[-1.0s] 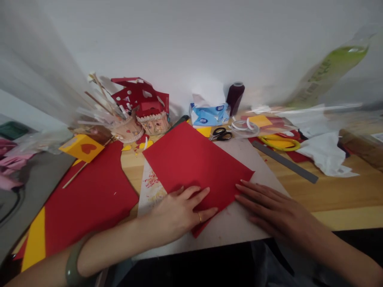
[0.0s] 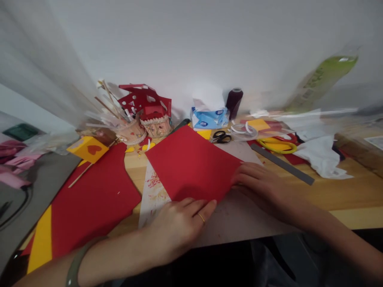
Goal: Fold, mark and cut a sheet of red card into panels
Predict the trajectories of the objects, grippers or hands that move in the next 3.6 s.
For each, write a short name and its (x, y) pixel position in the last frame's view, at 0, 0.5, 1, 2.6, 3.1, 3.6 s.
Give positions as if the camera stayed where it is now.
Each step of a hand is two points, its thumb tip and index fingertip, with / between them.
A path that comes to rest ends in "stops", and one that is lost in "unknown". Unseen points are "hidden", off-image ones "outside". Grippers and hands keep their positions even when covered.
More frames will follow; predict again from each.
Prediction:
red card sheet: (194, 166) (178, 152) (178, 137) (215, 182) (206, 202) (211, 206)
left hand: (207, 218)/(216, 202) (180, 180)/(183, 170) (136, 124)/(138, 126) (159, 186)/(171, 180) (162, 238)/(177, 220) (183, 211)/(161, 214)
right hand: (237, 185)/(227, 187) (220, 164)/(209, 165) (212, 122)/(214, 128) (204, 255)/(196, 250) unknown

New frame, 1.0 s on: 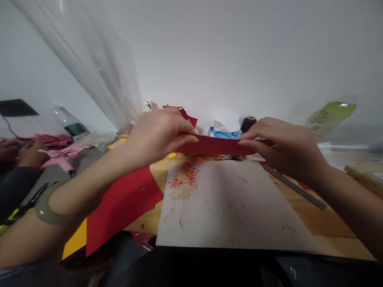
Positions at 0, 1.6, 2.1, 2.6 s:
red card sheet: (215, 146) (232, 189) (224, 204) (231, 204)
left hand: (191, 134)/(189, 135) (183, 186)/(193, 183) (187, 227)/(197, 217) (211, 202)/(192, 202)
right hand: (241, 139)/(240, 144) (223, 247)/(214, 246) unknown

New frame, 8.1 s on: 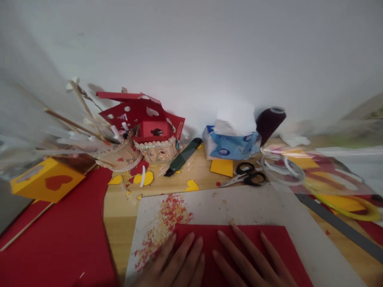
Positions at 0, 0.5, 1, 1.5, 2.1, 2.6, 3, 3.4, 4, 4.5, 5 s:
red card sheet: (235, 259) (238, 273) outside outside outside outside outside outside outside (232, 269) (240, 272)
left hand: (192, 275)/(202, 255) (195, 276)/(206, 255) outside/(209, 253) outside/(205, 252) outside/(202, 252) outside outside outside outside outside outside/(263, 279)
right hand: (227, 282)/(210, 254) outside/(211, 250) (260, 286)/(256, 225) outside outside outside outside outside outside (319, 241)/(295, 218) (335, 224)/(336, 228)

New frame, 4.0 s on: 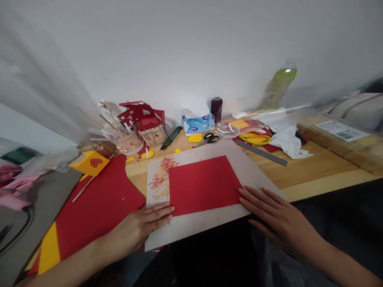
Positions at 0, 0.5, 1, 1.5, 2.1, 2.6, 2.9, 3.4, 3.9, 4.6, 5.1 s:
red card sheet: (203, 185) (197, 169) (200, 168) (199, 172) (200, 173) (198, 173) (198, 174) (198, 174) (200, 172) (199, 182) (196, 183)
metal ruler: (260, 152) (260, 152) (262, 151) (236, 175) (238, 176) (245, 163) (251, 153) (249, 152) (246, 148) (221, 149) (230, 163)
left hand: (155, 225)/(176, 217) (189, 224)/(201, 209) (204, 174)/(211, 170) (206, 181)/(207, 165) (205, 182)/(207, 166) (204, 182)/(207, 166) (204, 182)/(208, 166) (198, 151)/(196, 140) (183, 142)/(186, 135) (198, 155)/(205, 149) (199, 154)/(204, 148)
right hand: (252, 218)/(239, 199) (240, 154)/(235, 151) (255, 150)/(257, 152) (225, 176)/(228, 175) (224, 175)/(235, 180) (232, 161)/(243, 165) (238, 151)/(245, 152) (240, 150)/(240, 150) (235, 151)/(227, 148) (212, 154)/(208, 157) (219, 169)/(219, 172)

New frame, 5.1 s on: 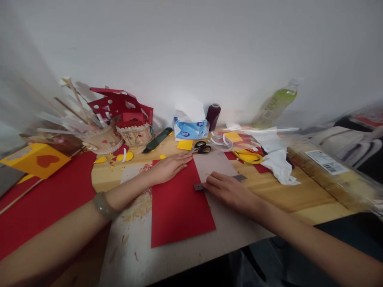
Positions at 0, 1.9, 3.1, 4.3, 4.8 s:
red card sheet: (178, 199) (183, 205) (180, 209) (173, 186) (172, 185)
metal ruler: (220, 182) (245, 194) (231, 164) (229, 178) (230, 178)
left hand: (187, 165)/(193, 158) (213, 268)/(219, 225) (196, 277)/(209, 258) (184, 230)/(196, 221) (184, 230)/(196, 221)
right hand: (207, 188)/(206, 190) (237, 197)/(224, 194) (222, 163)/(219, 163) (223, 184)/(212, 183) (224, 185)/(212, 181)

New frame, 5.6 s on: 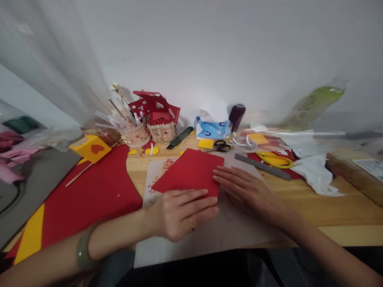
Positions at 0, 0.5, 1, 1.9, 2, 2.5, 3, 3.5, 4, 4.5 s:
red card sheet: (191, 174) (187, 167) (196, 193) (197, 191) (198, 192) (196, 192) (201, 196) (196, 185) (201, 193) (200, 188)
left hand: (204, 218)/(217, 211) (148, 118)/(144, 120) (169, 160)/(168, 162) (184, 219)/(195, 195) (184, 219)/(195, 195) (182, 221)/(197, 201) (191, 191)/(195, 192) (186, 151)/(200, 146) (192, 176)/(199, 167) (167, 177)/(178, 171)
right hand: (230, 187)/(214, 177) (245, 149)/(237, 149) (221, 238)/(212, 195) (223, 225)/(209, 198) (227, 227)/(209, 211) (242, 231)/(226, 209) (240, 242)/(223, 225) (226, 244)/(214, 218) (220, 247)/(207, 224) (235, 233)/(212, 218)

